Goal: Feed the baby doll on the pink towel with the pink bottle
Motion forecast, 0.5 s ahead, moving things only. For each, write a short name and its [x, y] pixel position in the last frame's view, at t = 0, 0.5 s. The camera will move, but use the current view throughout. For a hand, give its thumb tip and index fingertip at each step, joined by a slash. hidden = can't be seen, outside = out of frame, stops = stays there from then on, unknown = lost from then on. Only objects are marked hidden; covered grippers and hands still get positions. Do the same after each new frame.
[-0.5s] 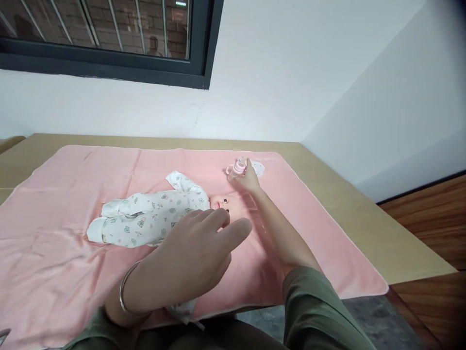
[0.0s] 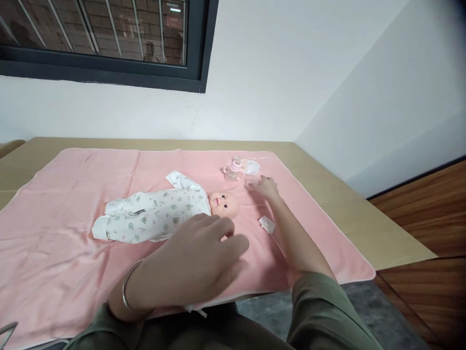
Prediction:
left hand: [238, 262]/[229, 260] outside

